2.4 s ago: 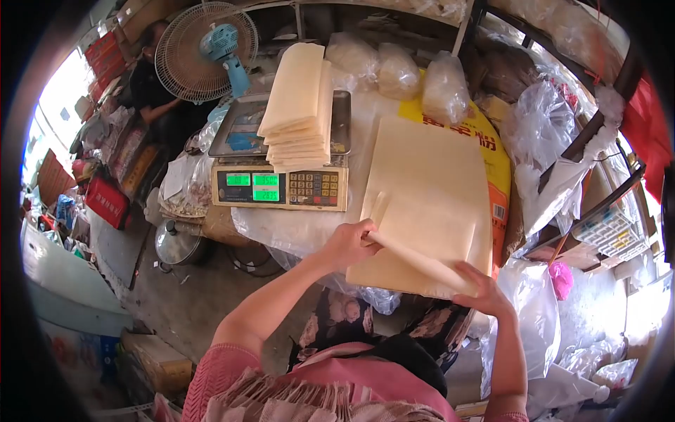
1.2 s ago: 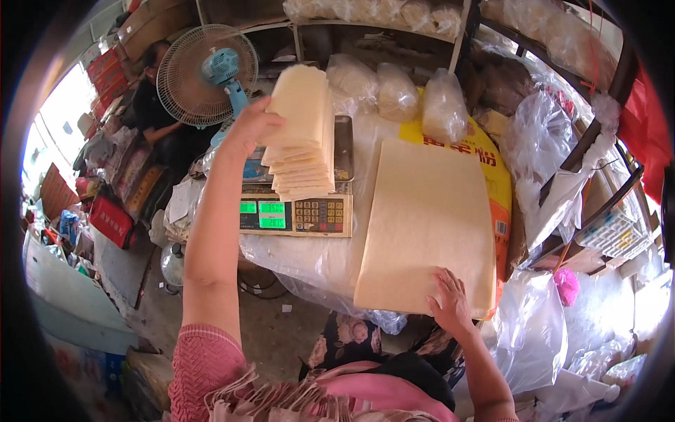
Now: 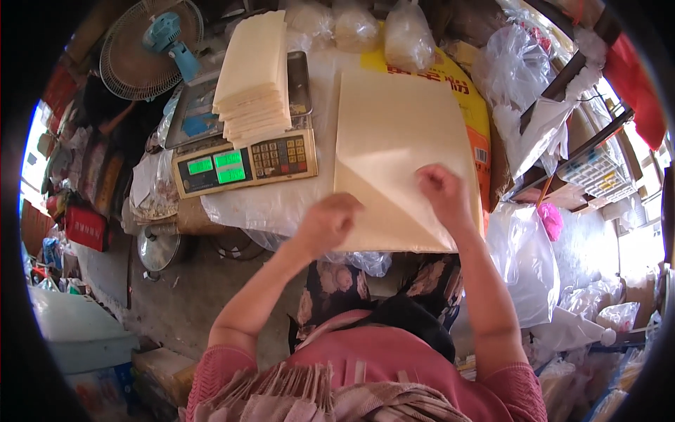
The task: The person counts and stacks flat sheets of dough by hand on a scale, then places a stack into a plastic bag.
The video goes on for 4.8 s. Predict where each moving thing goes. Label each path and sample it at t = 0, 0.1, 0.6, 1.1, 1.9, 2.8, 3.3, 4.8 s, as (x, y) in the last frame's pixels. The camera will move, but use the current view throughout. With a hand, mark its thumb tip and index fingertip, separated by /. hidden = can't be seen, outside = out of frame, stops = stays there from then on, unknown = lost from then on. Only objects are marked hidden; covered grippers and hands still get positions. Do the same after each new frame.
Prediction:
pale dough sheet: (403, 158) (406, 157) (456, 125) (419, 179) (443, 167) (405, 184) (402, 188) (258, 55)
left hand: (353, 219)/(361, 207) (374, 233)/(382, 223) (371, 213)/(361, 179) (385, 203)/(375, 173) (361, 177)/(354, 154) (350, 225)/(347, 204) (341, 220)/(346, 195) (236, 74)/(232, 53)
right hand: (416, 183)/(416, 176) (394, 223)/(388, 201) (446, 214)/(432, 194) (445, 154)/(449, 146) (411, 196)/(407, 173) (446, 223)/(444, 218) (437, 234)/(439, 198) (405, 224)/(402, 212)

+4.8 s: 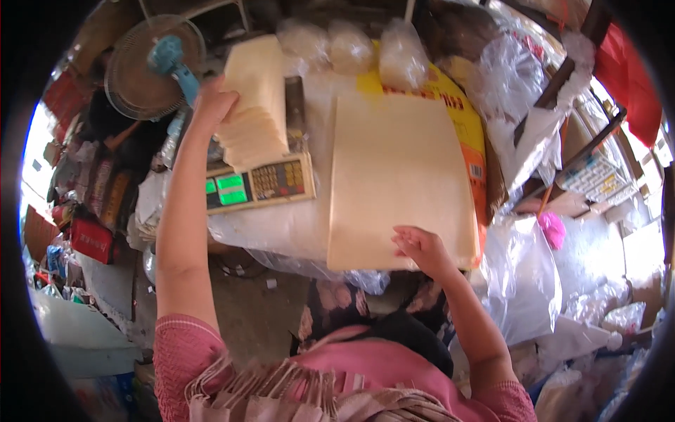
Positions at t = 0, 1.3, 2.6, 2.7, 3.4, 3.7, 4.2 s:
pale dough sheet: (401, 177) (406, 125) (397, 216) (397, 216) (398, 229) (398, 196) (396, 199)
left hand: (234, 99)/(230, 77) (381, 246)/(378, 213) (332, 277)/(333, 271) (332, 277)/(334, 271) (326, 283)/(326, 278) (323, 208)/(319, 202) (371, 251)/(366, 220)
right hand: (399, 241)/(397, 230) (463, 203)/(444, 178) (474, 293)/(471, 292) (476, 291)/(473, 289) (488, 107)/(469, 102) (498, 172)/(471, 170) (448, 199)/(462, 176)

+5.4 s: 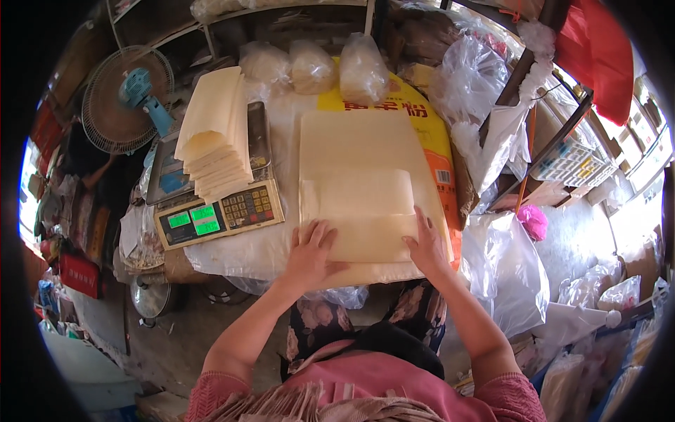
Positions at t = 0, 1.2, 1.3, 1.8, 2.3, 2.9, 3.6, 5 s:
pale dough sheet: (359, 216) (335, 201) (308, 150) (216, 110) (202, 108) stops
pale dough sheet: hidden (360, 191) (360, 191) (360, 191) (346, 204) (334, 157) (370, 217) (359, 219)
left hand: (336, 255)/(330, 230) (327, 239)/(307, 202) (289, 204)/(263, 152) (214, 143)/(213, 118) (294, 238)/(305, 223) (344, 262)/(340, 233) (328, 246)/(319, 221) (328, 243)/(314, 219)
right hand: (401, 236)/(413, 214) (359, 261)/(362, 237) (368, 260)/(369, 236) (364, 263)/(358, 250) (362, 225)/(364, 214) (426, 189)/(412, 173) (405, 199)/(409, 196) (409, 241)/(413, 232)

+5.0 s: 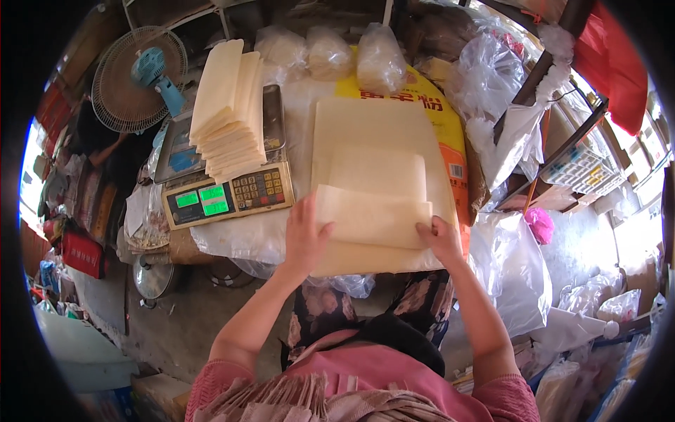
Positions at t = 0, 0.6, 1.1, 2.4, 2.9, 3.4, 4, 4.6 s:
pale dough sheet: (373, 206) (378, 206) (368, 212) (319, 109) (434, 184) (453, 148) (430, 166) (393, 144)
stack of folded dough sheets: (229, 118) (229, 118) (229, 118) (294, 133) (385, 181) (397, 149) (398, 171) (388, 160)
left hand: (338, 229)/(325, 205) (342, 205)/(328, 185) (264, 189)/(249, 182) (281, 204)/(280, 167) (339, 166)/(346, 175) (333, 139)/(352, 131) (354, 170)/(363, 169) (351, 187)/(359, 187)
right hand: (419, 233)/(422, 224) (427, 223)/(434, 218) (412, 230)/(418, 204) (370, 144)/(372, 109) (430, 175)/(422, 184) (450, 153)/(434, 140) (425, 182)/(413, 167) (412, 189)/(396, 162)

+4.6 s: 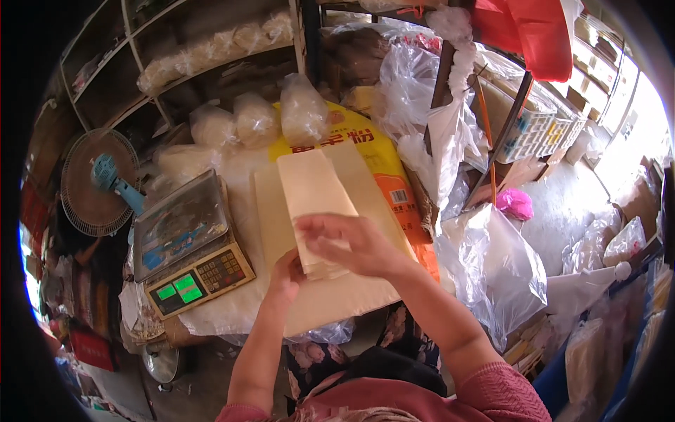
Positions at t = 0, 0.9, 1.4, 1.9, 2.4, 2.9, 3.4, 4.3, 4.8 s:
clear plastic bag: hidden (455, 233) (390, 266) (335, 310) (350, 306) (349, 309) (372, 289) (334, 345) (341, 213)
left hand: (296, 249)/(307, 245) (277, 277)/(267, 259) (361, 278)/(361, 262) (295, 297)/(286, 280) (289, 307)/(296, 313) (291, 305)/(288, 314) (307, 295)/(304, 278) (241, 299)/(249, 297) (295, 247)/(299, 249)
right hand: (318, 251)/(306, 227) (449, 185)/(454, 189) (368, 321)/(366, 316) (364, 298)/(364, 295) (390, 299)/(397, 301) (407, 280)/(410, 280) (362, 323)/(361, 305) (426, 336)/(401, 328) (374, 216)/(372, 220)

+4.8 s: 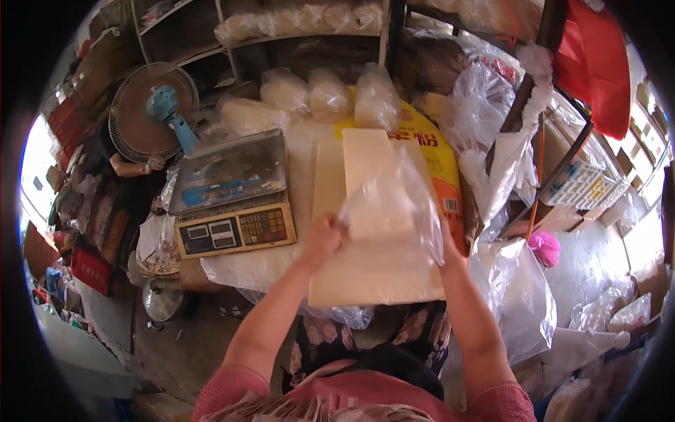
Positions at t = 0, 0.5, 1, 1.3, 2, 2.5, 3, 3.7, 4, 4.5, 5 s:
stack of folded dough sheets: (374, 190) (373, 201) (376, 221) (391, 246) (372, 205) (379, 201) (391, 172) (336, 195) stops
clear plastic bag: (392, 206) (402, 260) (415, 281) (421, 281) (374, 194) (385, 209) (384, 174) (343, 201) (347, 206) (347, 216) (343, 224)
left hand: (342, 225)/(344, 228) (351, 258)/(354, 261) (367, 283)/(373, 280) (347, 258)/(345, 244) (336, 211)/(340, 206) (356, 233)/(357, 232) (398, 118)/(408, 106) (341, 263)/(341, 254) (363, 274)/(369, 265) (354, 292)/(360, 278) (345, 301)/(351, 299)
right hand: (421, 217)/(417, 220) (434, 255)/(417, 254) (417, 272)/(409, 262) (418, 271)/(414, 257) (423, 214)/(415, 206) (407, 231)/(409, 229) (420, 218)/(428, 208) (380, 288)/(388, 284) (381, 300)/(388, 290) (354, 273)/(351, 266) (356, 297)/(367, 295)

